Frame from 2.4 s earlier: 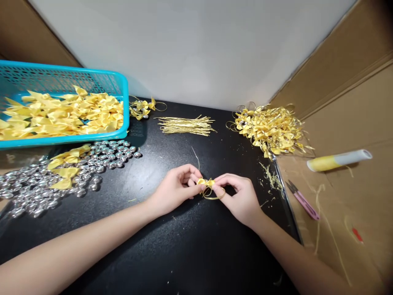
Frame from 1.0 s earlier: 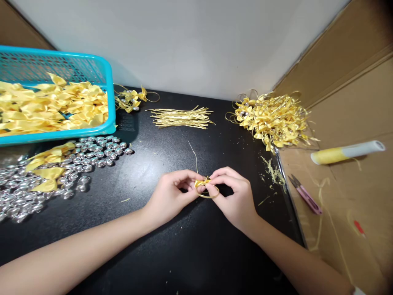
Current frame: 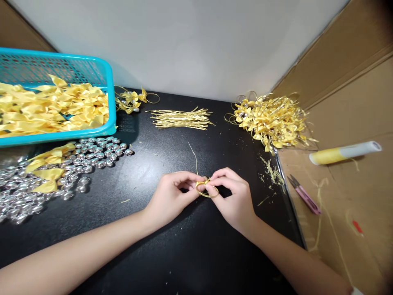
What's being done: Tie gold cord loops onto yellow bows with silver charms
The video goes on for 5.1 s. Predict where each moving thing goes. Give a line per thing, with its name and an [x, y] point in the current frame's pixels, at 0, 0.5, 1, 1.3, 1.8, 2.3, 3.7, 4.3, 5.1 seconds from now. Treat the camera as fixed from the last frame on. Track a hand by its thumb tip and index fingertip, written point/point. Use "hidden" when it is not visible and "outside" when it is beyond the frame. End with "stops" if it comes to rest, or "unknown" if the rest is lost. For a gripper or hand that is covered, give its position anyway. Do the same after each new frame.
yellow ribbon bow with gold cord: [203, 183] [204, 182] [204, 183] [203, 184] [173, 150] [161, 137] [190, 164] [197, 178] [195, 169]
left hand: [206, 187]/[207, 184] [202, 186]/[202, 184] [200, 189]/[198, 194] [199, 189]/[197, 193] [177, 150]/[171, 150] [163, 137]/[156, 136] [181, 173]/[185, 167] [196, 186]/[203, 174] [194, 180]/[202, 175]
right hand: [210, 185]/[207, 190] [202, 192]/[209, 203] [209, 185]/[204, 188] [207, 188]/[207, 195] [204, 236]/[215, 251] [244, 163]/[238, 164] [226, 161]/[227, 159] [215, 117]/[218, 119] [226, 88]/[230, 91]

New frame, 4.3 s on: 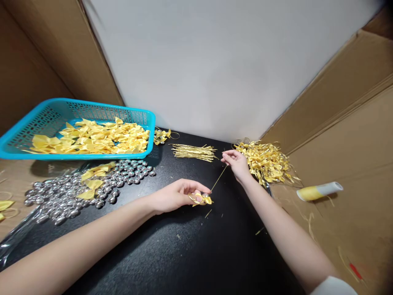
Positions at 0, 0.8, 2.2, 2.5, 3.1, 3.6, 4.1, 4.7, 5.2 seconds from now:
yellow ribbon bow with gold cord: [206, 199] [205, 191] [205, 182] [205, 182] [204, 182] stops
left hand: [206, 203]/[211, 195] [205, 199]/[210, 196] [204, 186]/[203, 181] [204, 186]/[199, 182] [203, 188]/[196, 185] [206, 188]/[198, 188] stops
right hand: [221, 153]/[223, 155] [229, 137]/[232, 138] [215, 190]/[214, 194] [215, 190]/[214, 195] [216, 190]/[216, 197] stops

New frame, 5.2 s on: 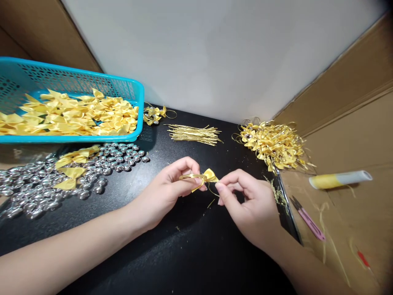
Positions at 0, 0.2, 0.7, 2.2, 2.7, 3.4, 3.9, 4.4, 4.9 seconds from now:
yellow ribbon bow with gold cord: [208, 176] [208, 176] [209, 177] [211, 187] [211, 188] [211, 187] [212, 188] [213, 191] [213, 193]
left hand: [206, 182]/[196, 179] [206, 182]/[197, 180] [207, 182]/[196, 179] [209, 193]/[197, 187] [212, 193]/[197, 187] [214, 195]/[198, 189] [214, 194]/[199, 190] [214, 196]/[199, 189] [211, 196]/[198, 190]

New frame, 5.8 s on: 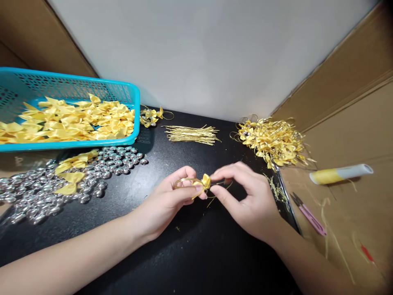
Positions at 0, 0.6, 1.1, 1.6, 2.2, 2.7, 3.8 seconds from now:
yellow ribbon bow with gold cord: [204, 182] [199, 179] [204, 142] [201, 140] [204, 143] [204, 146] [206, 145]
left hand: [207, 188]/[192, 185] [202, 182]/[189, 183] [206, 145]/[196, 139] [199, 148]/[191, 143] [203, 150]/[202, 150] [204, 154]/[203, 154] [211, 151]/[203, 146]
right hand: [216, 184]/[216, 188] [205, 181]/[200, 185] [229, 130]/[226, 134] [314, 101]/[318, 102] [292, 107]/[275, 115] [320, 102]/[328, 98] [217, 154]/[213, 157]

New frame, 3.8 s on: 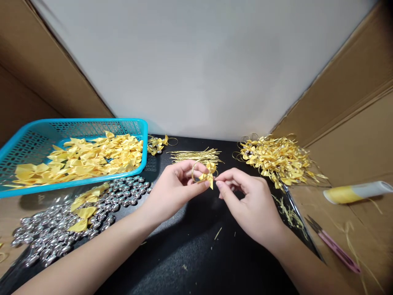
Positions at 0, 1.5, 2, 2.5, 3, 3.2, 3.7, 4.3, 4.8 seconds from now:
right hand: [220, 183]/[216, 187] [222, 185]/[220, 194] [222, 186]/[220, 195] [222, 185]/[219, 194] [223, 186]/[220, 195] [222, 186]/[219, 195] [223, 186]/[220, 195] [221, 186]/[218, 196] [221, 189]/[220, 198]

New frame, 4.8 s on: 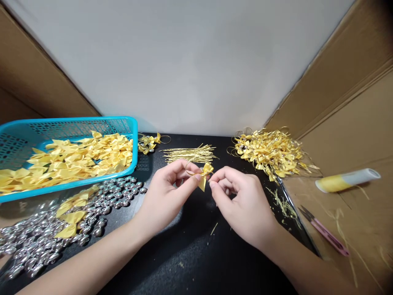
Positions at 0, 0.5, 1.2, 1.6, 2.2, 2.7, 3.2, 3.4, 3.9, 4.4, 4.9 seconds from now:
left hand: [201, 176]/[199, 176] [201, 177]/[198, 177] [201, 174]/[198, 175] [196, 176]/[196, 176] [197, 174]/[194, 177] [195, 175]/[194, 180] [196, 178]/[196, 182] [198, 179]/[198, 182] [196, 176]/[197, 180] stops
right hand: [214, 185]/[213, 194] [211, 181]/[210, 188] [210, 180]/[209, 187] [211, 179]/[210, 187] [211, 179]/[211, 186] [208, 179]/[210, 187] stops

